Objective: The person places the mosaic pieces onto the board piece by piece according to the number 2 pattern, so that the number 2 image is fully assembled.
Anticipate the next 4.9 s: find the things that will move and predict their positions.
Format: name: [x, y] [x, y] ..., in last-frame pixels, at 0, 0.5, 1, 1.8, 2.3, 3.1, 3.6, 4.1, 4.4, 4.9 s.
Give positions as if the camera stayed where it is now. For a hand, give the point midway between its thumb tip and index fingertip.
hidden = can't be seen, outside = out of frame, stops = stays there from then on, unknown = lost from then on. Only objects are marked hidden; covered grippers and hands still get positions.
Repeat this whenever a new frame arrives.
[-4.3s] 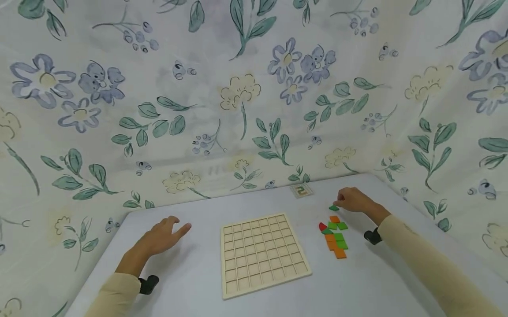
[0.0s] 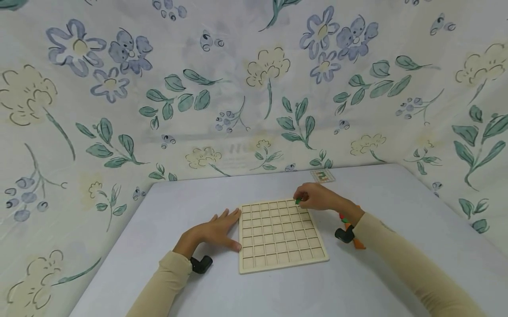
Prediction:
dark green quarter-circle mosaic piece: [298, 201] [286, 205] [282, 208] stops
right hand: [284, 202] [271, 205] [268, 208] [267, 210] [268, 211] [269, 211] [269, 212] [269, 210] [276, 208] [304, 204]

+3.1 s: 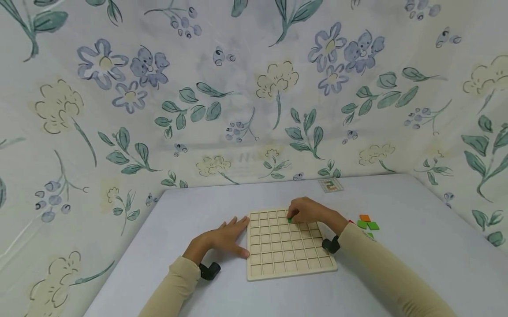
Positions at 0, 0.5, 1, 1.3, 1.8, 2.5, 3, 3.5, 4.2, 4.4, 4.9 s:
light green square mosaic piece: [373, 225] [373, 225] [373, 225] [373, 225] [373, 225] [373, 225] [373, 225] [372, 225] [372, 225] [371, 224] [365, 219]
right hand: [277, 218] [277, 219] [277, 218] [285, 215] [312, 211] [345, 213] [357, 221] [357, 225] [355, 225] [355, 225] [348, 217]

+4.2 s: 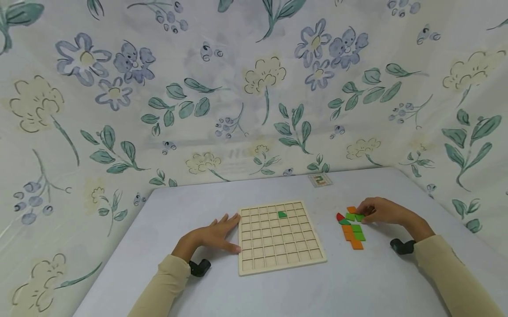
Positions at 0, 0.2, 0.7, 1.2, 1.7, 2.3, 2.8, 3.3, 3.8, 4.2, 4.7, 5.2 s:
light green square mosaic piece: [359, 217] [359, 217] [352, 211] [317, 216] [288, 212] [275, 209] [273, 212] stops
right hand: [344, 218] [344, 218] [336, 210] [303, 218] [275, 212] [262, 211] [259, 214] stops

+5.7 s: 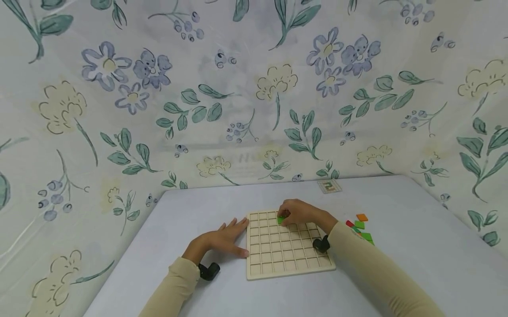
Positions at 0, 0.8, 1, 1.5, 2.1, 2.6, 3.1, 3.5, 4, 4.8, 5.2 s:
orange square mosaic piece: [362, 217] [362, 217] [362, 217] [362, 217] [362, 217] [362, 217] [362, 217] [363, 217] [363, 217] [361, 215] [352, 214]
right hand: [267, 221] [281, 211] [291, 209] [323, 207] [349, 212] [348, 215] [345, 216] [345, 217] [346, 218] [344, 217] [335, 214]

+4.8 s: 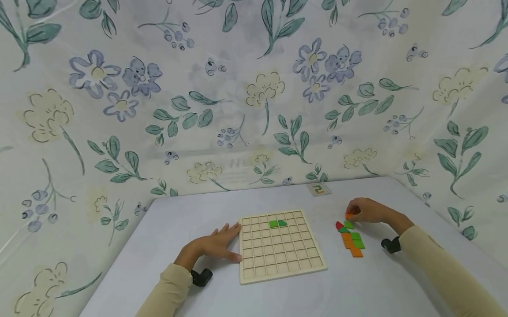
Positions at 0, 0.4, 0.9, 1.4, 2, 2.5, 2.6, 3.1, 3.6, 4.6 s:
orange square mosaic piece: [349, 216] [340, 214] [323, 209] [305, 208] [280, 212] [270, 214] [269, 216] [264, 221] [264, 224] [264, 226]
right hand: [333, 218] [324, 216] [309, 211] [291, 209] [267, 212] [258, 216] [255, 217] [251, 221] [251, 224] [251, 226]

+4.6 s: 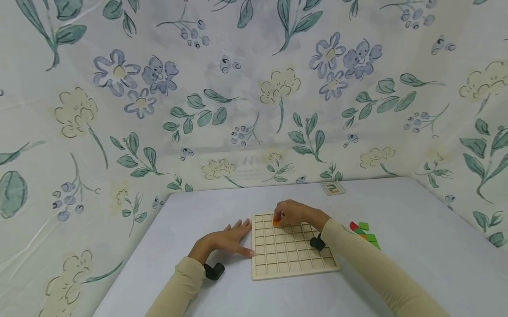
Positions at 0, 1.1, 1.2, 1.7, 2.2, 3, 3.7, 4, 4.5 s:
right hand: [264, 223] [272, 215] [276, 214] [315, 211] [342, 228] [341, 231] [348, 225] stops

